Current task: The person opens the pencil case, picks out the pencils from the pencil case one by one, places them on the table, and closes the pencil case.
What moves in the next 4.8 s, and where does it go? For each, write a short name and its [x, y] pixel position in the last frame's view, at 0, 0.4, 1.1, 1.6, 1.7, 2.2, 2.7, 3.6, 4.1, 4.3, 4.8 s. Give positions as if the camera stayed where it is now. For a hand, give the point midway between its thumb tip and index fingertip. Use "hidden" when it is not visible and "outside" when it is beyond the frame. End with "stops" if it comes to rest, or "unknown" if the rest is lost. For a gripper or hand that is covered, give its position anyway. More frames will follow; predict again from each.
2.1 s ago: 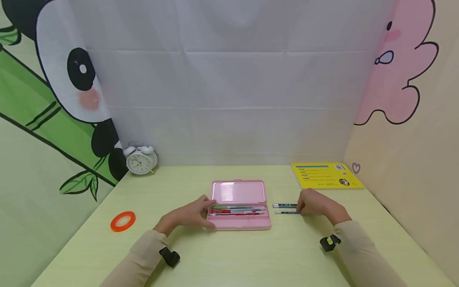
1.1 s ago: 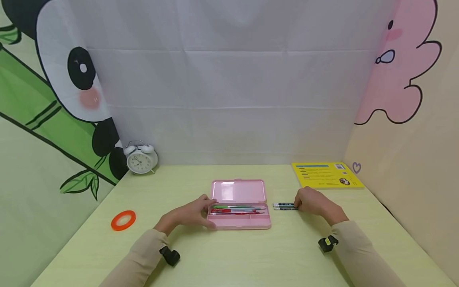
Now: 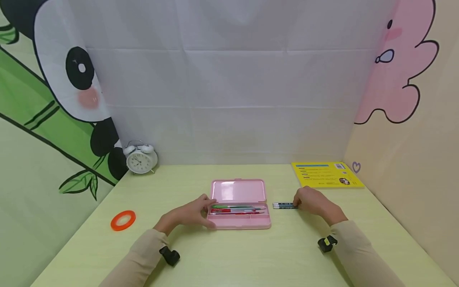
dark blue pencil with white end: [298, 208] [299, 207] [302, 197] stops
right hand: [288, 206] [289, 207] [287, 204] [270, 202] [266, 201] [250, 206] [247, 205] [246, 207] stops

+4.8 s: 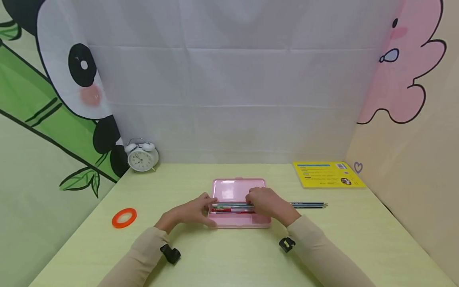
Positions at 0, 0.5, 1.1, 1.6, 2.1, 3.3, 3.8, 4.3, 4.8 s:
dark blue pencil with white end: [240, 205] [242, 203] [266, 199] [285, 196] [294, 202] [299, 210] stops
right hand: [243, 207] [246, 207] [265, 202] [282, 198] [292, 204] [298, 210] [302, 212] stops

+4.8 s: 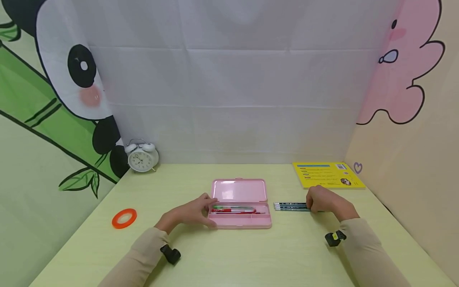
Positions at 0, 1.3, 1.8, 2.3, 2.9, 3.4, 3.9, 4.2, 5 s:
right hand: [302, 209] [301, 208] [300, 207] [283, 204] [253, 207] [249, 210] stops

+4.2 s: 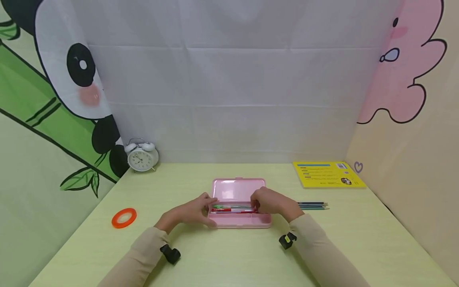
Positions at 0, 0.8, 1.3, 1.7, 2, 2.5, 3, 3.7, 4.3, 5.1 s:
red pencil: [240, 212] [239, 210] [239, 210] [239, 209] [238, 208] [237, 208] [239, 208] [251, 200] [281, 192] [302, 196]
right hand: [249, 210] [248, 211] [244, 210] [238, 207] [233, 207] [230, 208] [230, 206] [242, 201] [272, 193] [293, 196]

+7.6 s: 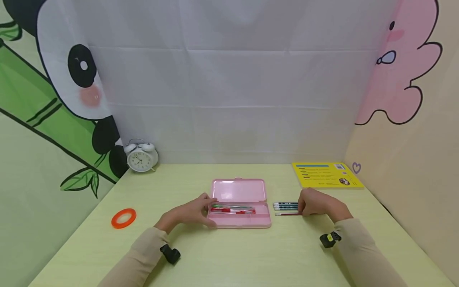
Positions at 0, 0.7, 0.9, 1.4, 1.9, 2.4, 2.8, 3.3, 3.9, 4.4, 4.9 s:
red pencil: [300, 214] [299, 212] [299, 211] [299, 212] [298, 211] [298, 211] [298, 211] [315, 212] stops
right hand: [294, 213] [293, 212] [292, 212] [291, 211] [291, 210] [291, 210] [290, 210] [289, 209] [270, 200] [258, 198] [255, 202]

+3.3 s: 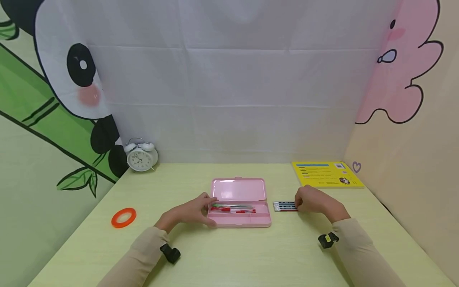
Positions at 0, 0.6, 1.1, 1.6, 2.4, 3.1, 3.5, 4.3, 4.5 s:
left hand: [211, 210] [212, 210] [211, 210] [211, 206] [208, 201] [206, 200] [206, 200] [207, 203] [207, 204]
right hand: [289, 209] [270, 200] [258, 198] [255, 201] [252, 202] [251, 202] [252, 199] stops

